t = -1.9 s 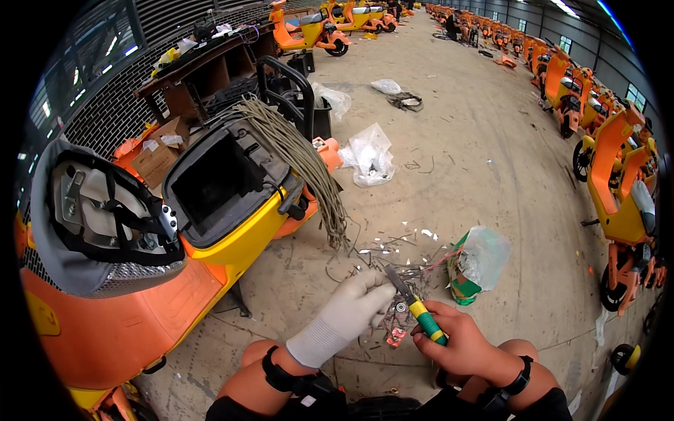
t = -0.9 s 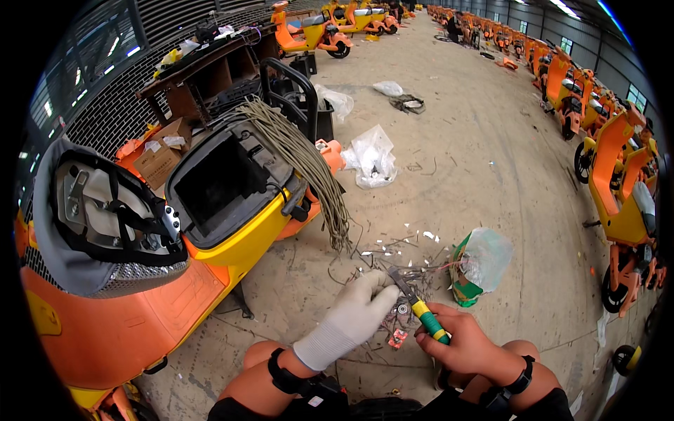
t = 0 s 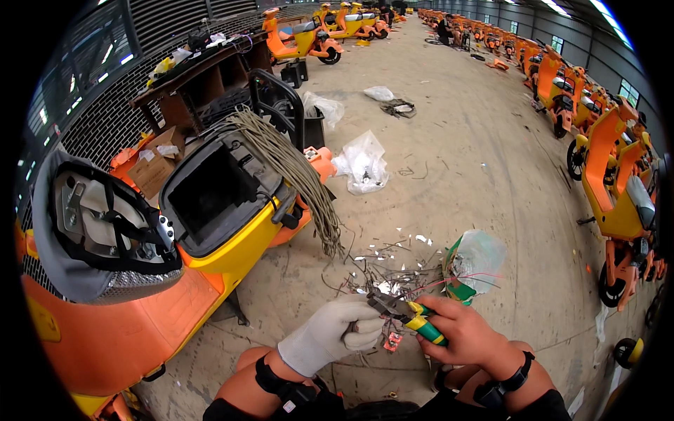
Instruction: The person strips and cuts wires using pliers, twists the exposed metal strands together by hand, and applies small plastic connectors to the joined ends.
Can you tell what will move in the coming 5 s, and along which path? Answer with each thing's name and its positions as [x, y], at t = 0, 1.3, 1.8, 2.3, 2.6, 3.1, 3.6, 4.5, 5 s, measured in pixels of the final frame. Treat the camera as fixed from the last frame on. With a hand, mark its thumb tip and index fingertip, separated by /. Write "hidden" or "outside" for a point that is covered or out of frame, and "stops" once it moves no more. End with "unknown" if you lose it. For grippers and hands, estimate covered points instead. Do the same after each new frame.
thin red and black wires: [437, 283] [411, 252] [417, 267] [421, 252] [418, 265] [417, 259] [413, 258] [414, 253] [421, 270]
left hand: [375, 309]/[367, 317] [384, 292]/[383, 293] [383, 288]/[383, 293] [386, 295]/[384, 297] [387, 296]/[387, 298] [386, 295]/[385, 301] [385, 295]/[384, 296] [376, 301]/[371, 311] [392, 299]/[388, 295]
right hand: [420, 341]/[425, 326] [416, 344]/[413, 339] [421, 345]/[407, 346] [417, 349]/[406, 342] [417, 348]/[412, 345] [413, 351]/[409, 343] [409, 342]/[417, 341] [419, 338]/[418, 325] [418, 344]/[409, 345]

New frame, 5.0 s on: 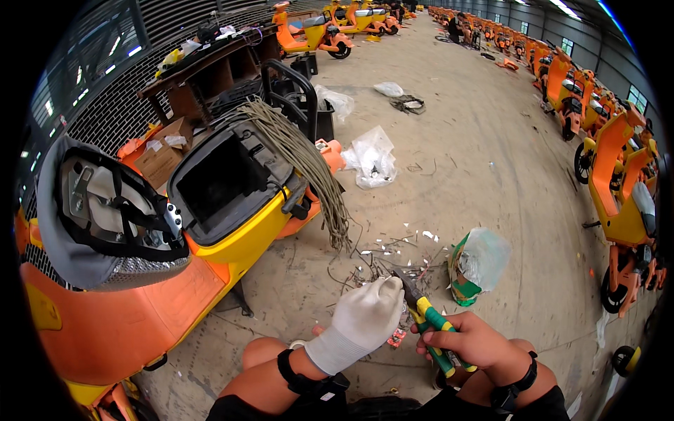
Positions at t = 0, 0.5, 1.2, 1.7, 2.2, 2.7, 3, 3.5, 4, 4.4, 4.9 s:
green and yellow pliers: [423, 312] [418, 309] [414, 305] [415, 307] [408, 304] [414, 304] [414, 305] stops
thin red and black wires: [430, 264] [430, 259] [421, 262] [427, 266] [446, 265] [429, 261] [431, 262] [438, 260] [421, 245] [415, 255] [433, 263]
left hand: [400, 292]/[396, 288] [392, 290]/[391, 303] [384, 288]/[386, 298] [390, 290]/[386, 291] [373, 295]/[382, 303] [387, 290]/[383, 285] [389, 289]/[385, 286] [378, 300]/[382, 312] [391, 292]/[385, 284] [383, 286]/[388, 297] [378, 281]/[387, 297]
right hand: [424, 339]/[415, 339] [417, 343]/[419, 336] [416, 336]/[420, 329] [415, 345]/[419, 343] [416, 329]/[417, 315] [419, 336]/[411, 329] [418, 338]/[410, 330] [419, 330]/[421, 320] [424, 338]/[422, 336] [417, 338]/[416, 329] [427, 344]/[416, 341]

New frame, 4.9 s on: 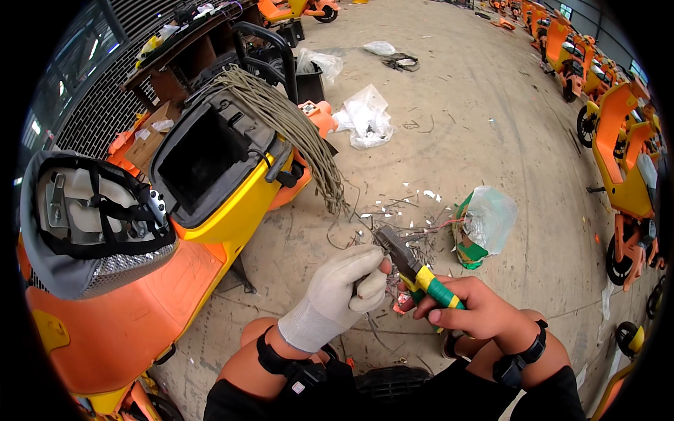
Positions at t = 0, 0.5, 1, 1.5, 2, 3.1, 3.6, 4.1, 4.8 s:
thin red and black wires: [434, 228] [422, 219] [422, 229] [425, 226] [426, 227] [444, 236] [432, 228] [436, 231] [422, 209]
left hand: [373, 252]/[383, 270] [383, 260]/[391, 274] [382, 258]/[388, 272] [383, 257]/[388, 273] [387, 261]/[385, 249] [381, 273]/[368, 282] [390, 255]/[385, 248] [390, 254]/[396, 260] [390, 251]/[385, 245]
right hand: [431, 321]/[419, 318] [429, 323]/[418, 315] [430, 319]/[420, 311] [428, 317]/[414, 303] [423, 312]/[418, 308] [434, 303]/[430, 284] [425, 310]/[421, 304] stops

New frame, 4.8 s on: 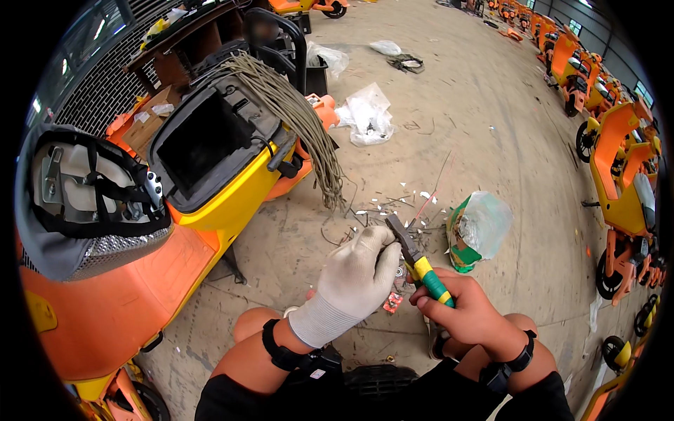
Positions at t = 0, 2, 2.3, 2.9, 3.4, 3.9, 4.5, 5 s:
green and yellow pliers: [421, 267] [421, 268] [421, 271] [423, 269] [424, 270] [421, 270] [430, 279] [426, 269]
thin red and black wires: [425, 207] [429, 220] [429, 223] [426, 212] [425, 215] [424, 218] [443, 222] [426, 221]
left hand: [392, 247]/[387, 241] [390, 243]/[392, 252] [386, 244]/[391, 251] [393, 252]/[391, 251] [394, 252]/[393, 253] [388, 250]/[387, 249] [386, 266]/[395, 278] [394, 251]/[391, 247]
right hand: [420, 308]/[416, 303] [423, 306]/[417, 300] [426, 310]/[415, 312] [424, 311]/[416, 306] [424, 307]/[413, 295] [419, 306]/[411, 296] [430, 305]/[427, 289] [423, 306]/[419, 299]

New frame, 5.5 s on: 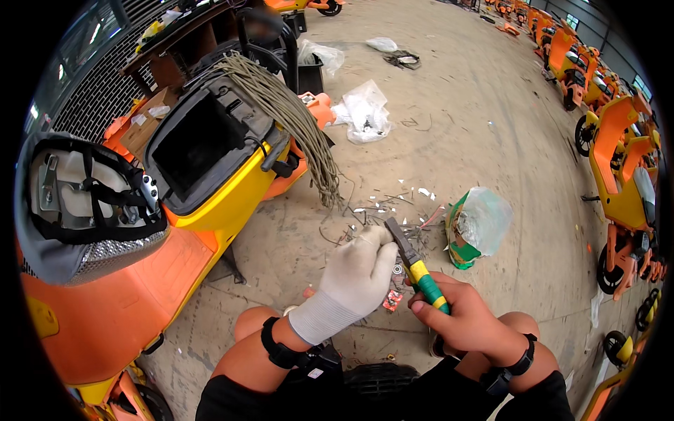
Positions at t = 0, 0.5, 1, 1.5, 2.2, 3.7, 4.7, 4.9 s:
thin red and black wires: [427, 222] [432, 224] [427, 222] [435, 220] [420, 218] [424, 218] [420, 211] [421, 208]
left hand: [391, 246]/[386, 248] [383, 246]/[385, 258] [382, 245]/[380, 241] [378, 249]/[384, 259] [380, 249]/[377, 242] [386, 250]/[385, 253] [381, 249]/[386, 261] [381, 250]/[385, 263]
right hand: [415, 309]/[417, 305] [424, 295]/[424, 284] [417, 306]/[413, 300] [425, 300]/[422, 291] [417, 306]/[407, 299] [416, 303]/[410, 297] [422, 312]/[410, 307] [419, 310]/[411, 305]

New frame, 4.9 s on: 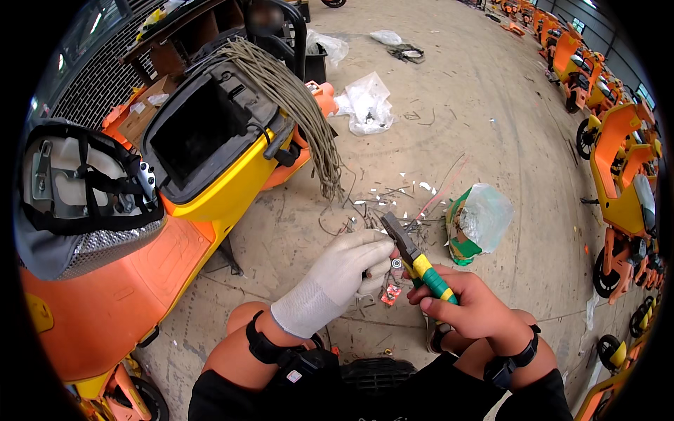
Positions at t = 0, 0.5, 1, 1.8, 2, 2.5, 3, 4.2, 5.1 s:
green and yellow pliers: [420, 265] [422, 264] [423, 268] [425, 269] [424, 269] [425, 269] [426, 270] [434, 258] [452, 232]
thin red and black wires: [430, 202] [429, 206] [430, 208] [437, 201] [435, 201] [435, 202] [436, 200] [437, 188] [471, 235]
left hand: [388, 244]/[392, 257] [392, 245]/[391, 248] [391, 246]/[393, 253] [394, 246]/[401, 257] [392, 246]/[402, 259] [391, 245]/[399, 257] [393, 246]/[399, 258] [387, 242]/[384, 237] [419, 268]/[425, 254]
right hand: [425, 306]/[416, 301] [423, 300]/[413, 288] [429, 310]/[418, 303] [429, 309]/[424, 299] [427, 309]/[424, 299] [426, 306]/[421, 296] [425, 306]/[421, 298] [425, 301]/[425, 290] [444, 243]/[429, 242]

